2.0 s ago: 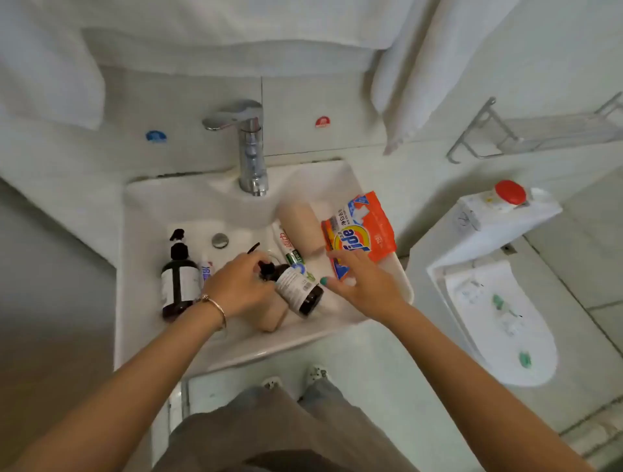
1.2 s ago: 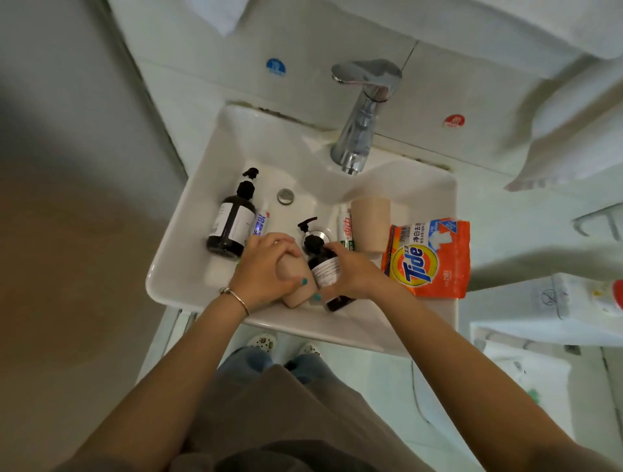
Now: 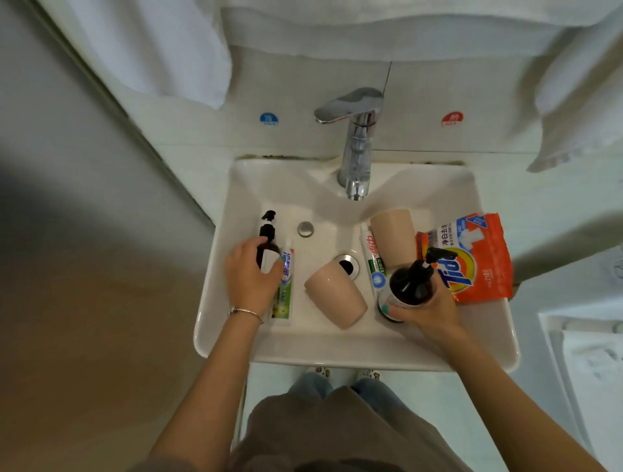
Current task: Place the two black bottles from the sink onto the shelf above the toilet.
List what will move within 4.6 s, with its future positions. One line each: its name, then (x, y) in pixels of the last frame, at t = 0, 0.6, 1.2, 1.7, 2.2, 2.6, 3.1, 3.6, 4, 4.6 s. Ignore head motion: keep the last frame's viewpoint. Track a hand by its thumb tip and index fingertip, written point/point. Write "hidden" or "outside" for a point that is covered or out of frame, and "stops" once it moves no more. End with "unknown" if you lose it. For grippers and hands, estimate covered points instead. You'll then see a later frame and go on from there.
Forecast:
dark pump bottle with white label: (407, 289) (411, 289) (438, 300) outside outside outside outside outside outside outside
dark pump bottle with white label: (267, 255) (275, 265) (321, 273) (533, 323) outside outside outside outside outside outside
left hand: (281, 261)/(269, 242) (292, 269)/(265, 250) (336, 304)/(322, 250) (533, 365)/(553, 297) outside outside outside outside outside outside
right hand: (386, 310)/(404, 273) (386, 308)/(407, 272) (410, 315)/(444, 281) (576, 407)/outside outside outside outside outside outside outside

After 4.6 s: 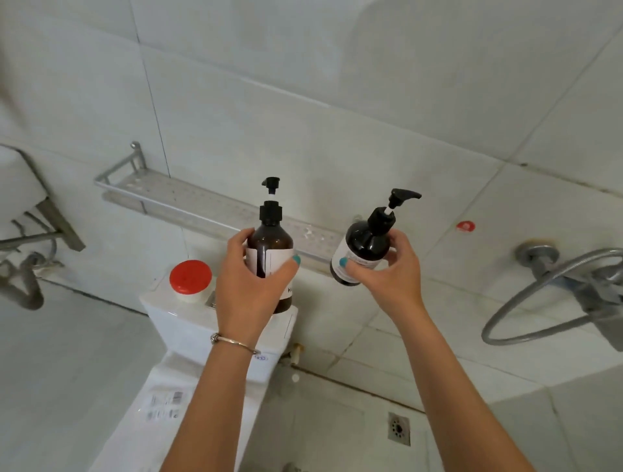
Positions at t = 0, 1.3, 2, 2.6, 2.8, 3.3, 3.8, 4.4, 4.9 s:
dark pump bottle with white label: (361, 249) (339, 222) stops
dark pump bottle with white label: (270, 260) (259, 238) (263, 227) (289, 206) (287, 212) (292, 213) (302, 213) (304, 210) (306, 209)
left hand: (295, 260)/(257, 229) (288, 232)/(252, 206) (293, 225)/(260, 193) (317, 212)/(292, 179) (311, 223)/(288, 190) (312, 228)/(284, 196) (318, 225)/(295, 196) (320, 222)/(290, 195) (299, 259)/(287, 234)
right hand: (344, 263)/(372, 231) (326, 233)/(351, 215) (338, 252)/(367, 241) (342, 267)/(355, 244) stops

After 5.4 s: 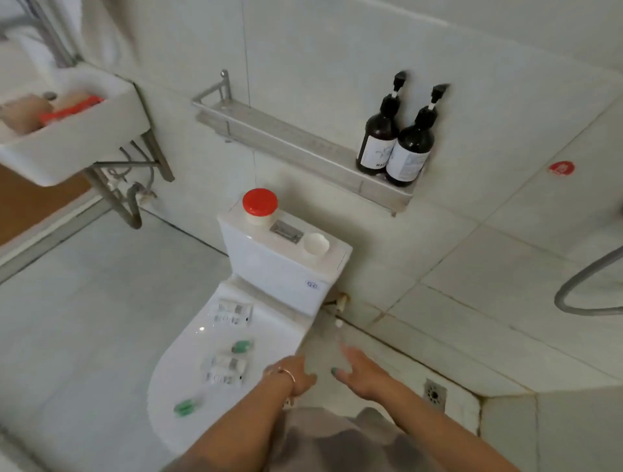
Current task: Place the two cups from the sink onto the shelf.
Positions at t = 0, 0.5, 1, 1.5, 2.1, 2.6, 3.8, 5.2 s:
beige plastic cup: (25, 114) (25, 114) (25, 114) (25, 114) (25, 114) (25, 114) (33, 108) outside
beige plastic cup: (70, 100) (70, 100) (70, 100) (70, 100) (70, 100) (70, 100) (70, 101) outside
left hand: (317, 370)/(303, 358) outside outside outside outside outside (32, 109)/(29, 97) outside/(29, 58)
right hand: (332, 366)/(342, 344) outside outside outside outside outside (52, 95)/(86, 85) outside

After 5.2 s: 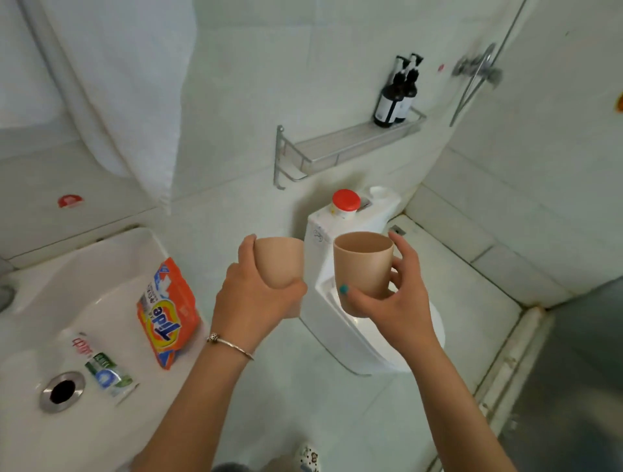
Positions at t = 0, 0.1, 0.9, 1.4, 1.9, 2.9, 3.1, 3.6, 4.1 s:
beige plastic cup: (279, 271) (305, 256) (341, 120) (337, 111) (338, 110) (353, 103) (346, 111) stops
beige plastic cup: (363, 272) (388, 258) (392, 128) (373, 100) (363, 112) stops
left hand: (304, 278)/(255, 230) (329, 262)/(279, 218) (358, 126)/(317, 98) (354, 116)/(315, 97) (351, 116)/(312, 100) (361, 125)/(338, 92) (352, 133)/(330, 103) (353, 133)/(330, 97) (353, 129)/(331, 102)
right hand: (345, 293)/(390, 232) (372, 280)/(414, 220) (380, 143)/(410, 100) (364, 115)/(387, 77) (355, 125)/(378, 87) (375, 129)/(379, 121) stops

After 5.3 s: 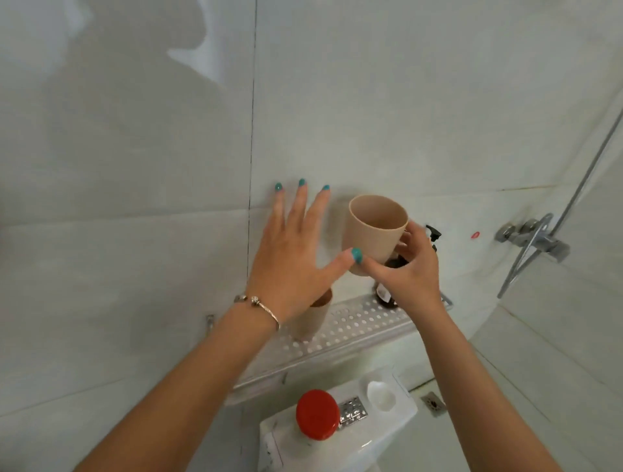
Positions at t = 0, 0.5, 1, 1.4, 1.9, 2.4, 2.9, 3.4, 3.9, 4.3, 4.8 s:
beige plastic cup: (310, 314) (310, 314) (310, 314) (310, 314) (310, 314) (310, 314) (310, 314) (310, 314) (326, 288) (359, 237) (380, 217)
beige plastic cup: (373, 233) (416, 153) (447, 157) (436, 170) (399, 205) (368, 285) (347, 299) stops
left hand: (354, 250)/(324, 184) (437, 139)/(399, 119) (435, 180)/(411, 116) (438, 223)/(414, 143) (396, 248)/(362, 148) (295, 347)/(267, 295) (290, 348)/(262, 302) (275, 345)/(259, 301) (278, 312)/(251, 269) (362, 259)/(353, 180) (392, 250)/(364, 150)
right hand: (355, 259)/(390, 219) (406, 212)/(437, 143) (460, 196)/(448, 152) (435, 186)/(453, 150) (403, 221)/(414, 176) (365, 299)/(380, 264) (340, 316)/(359, 285) (287, 334)/(327, 308) (305, 302)/(342, 281) (357, 269)/(380, 224) (384, 267)/(405, 215)

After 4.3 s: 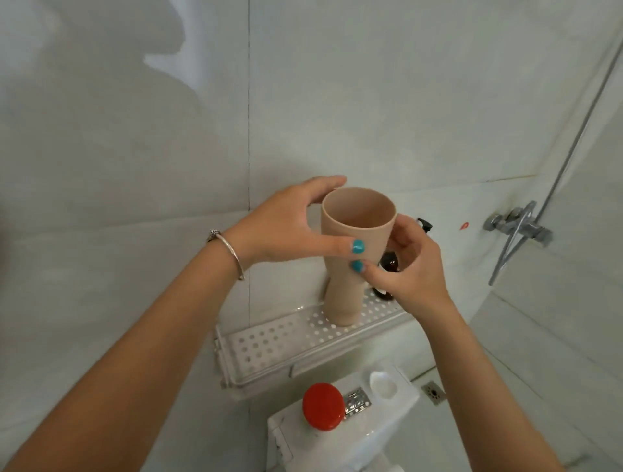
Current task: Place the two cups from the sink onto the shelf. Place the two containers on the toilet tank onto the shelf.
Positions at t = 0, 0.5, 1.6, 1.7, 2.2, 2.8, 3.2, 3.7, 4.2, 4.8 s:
beige plastic cup: (356, 231) (375, 211) (325, 273) (316, 281) (313, 299) (311, 302) (306, 306) stops
left hand: (361, 251)/(347, 178) (389, 241)/(357, 148) (349, 298)/(317, 256) (336, 306)/(307, 267) (335, 322)/(304, 290) (319, 324)/(304, 286) (316, 329)/(284, 285) (329, 393)/(301, 342) (366, 430)/(311, 379) (351, 412)/(311, 384)
right hand: (356, 261)/(375, 218) (381, 257)/(397, 208) (346, 306)/(369, 239) (349, 317)/(381, 258) (350, 339)/(373, 295) (340, 347)/(362, 280) (334, 353)/(362, 286) (327, 389)/(365, 316) (384, 410)/(408, 364) (373, 399)/(383, 361)

